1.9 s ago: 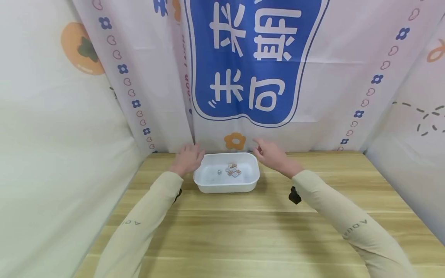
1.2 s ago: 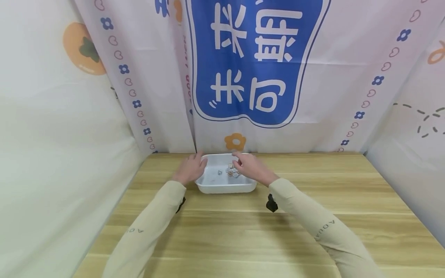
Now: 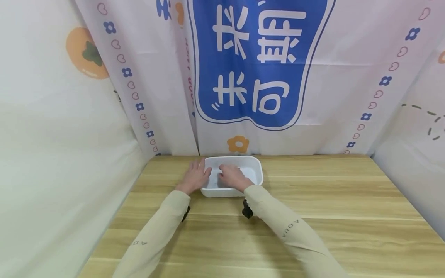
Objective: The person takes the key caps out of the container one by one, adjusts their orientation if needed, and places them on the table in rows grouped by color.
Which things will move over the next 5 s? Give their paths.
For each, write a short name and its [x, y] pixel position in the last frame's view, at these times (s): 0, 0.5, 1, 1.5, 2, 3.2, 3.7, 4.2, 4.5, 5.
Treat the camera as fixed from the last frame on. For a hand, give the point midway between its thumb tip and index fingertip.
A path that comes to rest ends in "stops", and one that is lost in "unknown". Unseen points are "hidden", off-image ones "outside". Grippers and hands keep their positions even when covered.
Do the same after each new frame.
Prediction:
white key cap: hidden hidden hidden hidden hidden [232, 167] [236, 170] [241, 175] [242, 180] [242, 193]
right hand: [215, 174] [215, 176] [216, 176] [217, 177] [220, 172] [225, 168] [230, 170] [235, 176] [236, 181] [237, 194]

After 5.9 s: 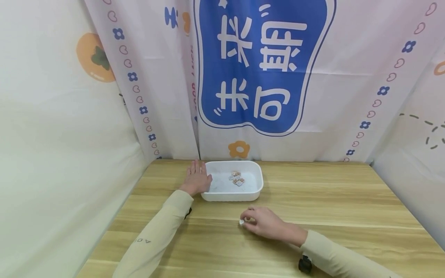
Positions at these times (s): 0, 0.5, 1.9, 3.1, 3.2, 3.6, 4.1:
right hand: [236, 222] [236, 225] [240, 216] [231, 193] [230, 191] [229, 182] [227, 177]

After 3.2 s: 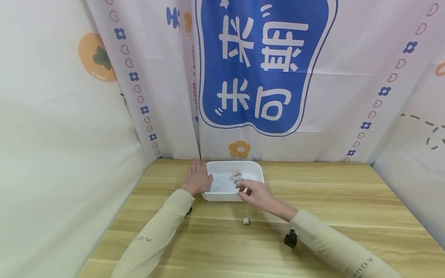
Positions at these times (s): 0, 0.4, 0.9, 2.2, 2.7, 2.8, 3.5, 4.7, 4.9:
right hand: [231, 191] [230, 182] [228, 177] [224, 175] [225, 176] [225, 176] [226, 178] [226, 173] [226, 174]

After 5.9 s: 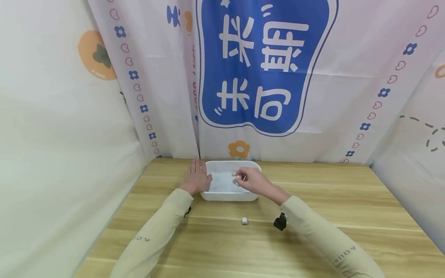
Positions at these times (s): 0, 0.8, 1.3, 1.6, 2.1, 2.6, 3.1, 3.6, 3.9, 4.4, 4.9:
white key cap: [238, 178] [254, 190] [261, 198] [262, 202] [263, 206] [260, 212] [257, 218] [255, 221] stops
right hand: [230, 179] [244, 193] [250, 200] [253, 204] [254, 209] [253, 215] [249, 220] [247, 222] [247, 222] [244, 213] [238, 197]

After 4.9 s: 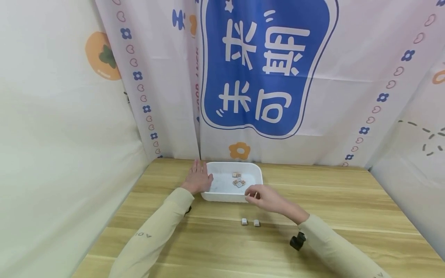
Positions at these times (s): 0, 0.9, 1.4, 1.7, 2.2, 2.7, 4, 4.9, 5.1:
white key cap: [239, 185] [239, 185] [239, 185] hidden hidden hidden [243, 177] [254, 182] [257, 185]
right hand: [239, 197] [232, 180] [232, 182] [232, 183] [231, 184] [230, 183] [235, 178] [246, 183] [250, 186]

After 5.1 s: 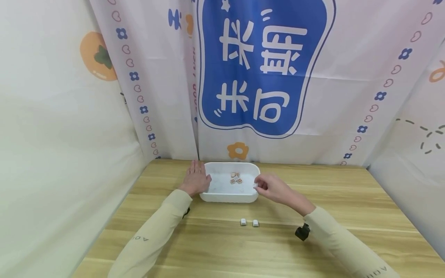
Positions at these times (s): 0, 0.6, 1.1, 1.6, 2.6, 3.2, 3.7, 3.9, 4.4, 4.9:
white key cap: [256, 185] [261, 195] [265, 207] [269, 216] [267, 222] stops
right hand: [248, 186] [255, 197] [260, 208] [263, 217] [261, 222] [261, 219] [255, 200] [251, 195] [244, 186] [238, 178]

